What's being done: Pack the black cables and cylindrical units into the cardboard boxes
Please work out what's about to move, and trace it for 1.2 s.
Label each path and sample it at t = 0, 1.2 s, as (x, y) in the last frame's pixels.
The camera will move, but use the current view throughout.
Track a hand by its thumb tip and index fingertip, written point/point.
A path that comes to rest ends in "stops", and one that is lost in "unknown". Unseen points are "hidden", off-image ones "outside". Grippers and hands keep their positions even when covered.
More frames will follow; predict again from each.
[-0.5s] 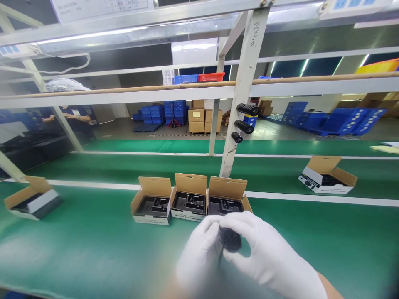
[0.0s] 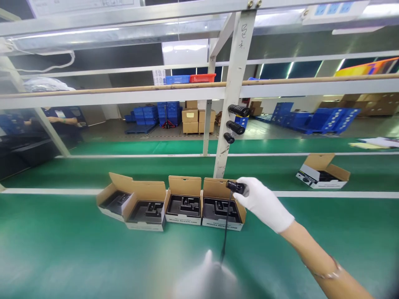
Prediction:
black cylindrical unit with cable: (235, 188) (222, 206)
left hand: (206, 241)/(233, 270) (214, 198)/(207, 184)
right hand: (237, 195)/(236, 187) (221, 202)/(218, 200)

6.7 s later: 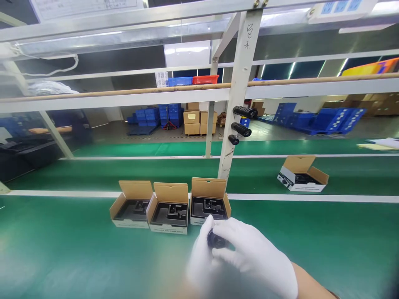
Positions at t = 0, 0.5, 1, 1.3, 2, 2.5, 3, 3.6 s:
black cylindrical unit with cable: (216, 239) (228, 250) (225, 244) (221, 188) (232, 215) (223, 231) (233, 231) (238, 234)
left hand: (210, 216)/(223, 230) (218, 231)/(230, 230) (208, 226)/(217, 233) (197, 253)/(221, 269) unknown
right hand: (218, 246)/(214, 245) (226, 254)/(210, 236) (236, 247)/(222, 228) (223, 192)/(222, 187) (242, 213)/(236, 212) (236, 228)/(228, 219) (248, 229)/(232, 208) (246, 237)/(247, 235)

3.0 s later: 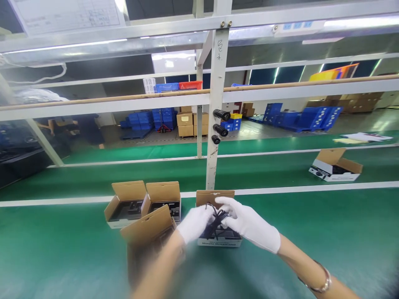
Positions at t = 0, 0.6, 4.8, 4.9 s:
black cylindrical unit with cable: (216, 222) (225, 224) (268, 165) (268, 165)
left hand: (212, 208)/(216, 217) (224, 230)/(222, 230) unknown
right hand: (228, 218)/(215, 201) (231, 228)/(232, 226) (229, 187)/(233, 195) (225, 161)/(228, 161)

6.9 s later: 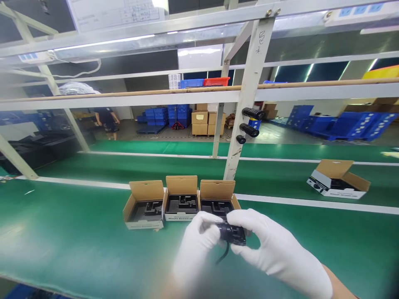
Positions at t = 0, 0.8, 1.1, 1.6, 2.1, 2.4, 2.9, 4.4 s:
black cylindrical unit with cable: (232, 233) (222, 203) (222, 206) (212, 213) (233, 201) (234, 213) (227, 218) (256, 177)
open cardboard box with black insert: (219, 202) (219, 202) (219, 202) (219, 202) (219, 202) (219, 202) (219, 202) (256, 174)
right hand: (237, 237)/(226, 224) (233, 206)/(230, 205) (231, 205)/(230, 208) (208, 224)/(203, 215) (226, 208)/(223, 200) (236, 216)/(234, 217) (227, 231)/(230, 231) (251, 189)/(251, 186)

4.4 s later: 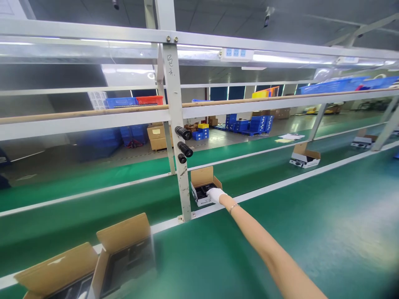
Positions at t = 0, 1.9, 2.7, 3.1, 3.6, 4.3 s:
black cylindrical unit with cable: (206, 190) (260, 188) stops
black cylindrical unit with cable: hidden outside outside outside (147, 286) (168, 282)
open cardboard box with black insert: (205, 187) (258, 185) stops
right hand: (208, 199)/(208, 195) outside outside (192, 191)/(195, 191) (183, 166)/(186, 168) outside

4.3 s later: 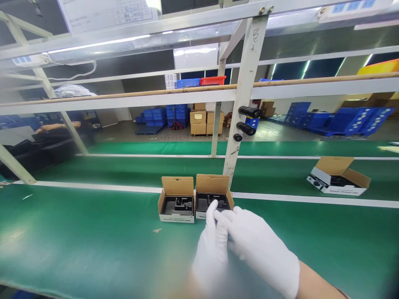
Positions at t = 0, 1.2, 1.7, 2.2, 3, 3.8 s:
black cylindrical unit with cable: (222, 218) (214, 199) (220, 210) (216, 216) (227, 219) (221, 220)
open cardboard box with black insert: (214, 197) (214, 197) (214, 197) (214, 197) (214, 197) (221, 213)
right hand: (225, 230)/(221, 229) (224, 193)/(221, 192) (232, 210)/(228, 209) (220, 232)/(209, 212) (234, 220)/(236, 221) (224, 244)/(221, 239)

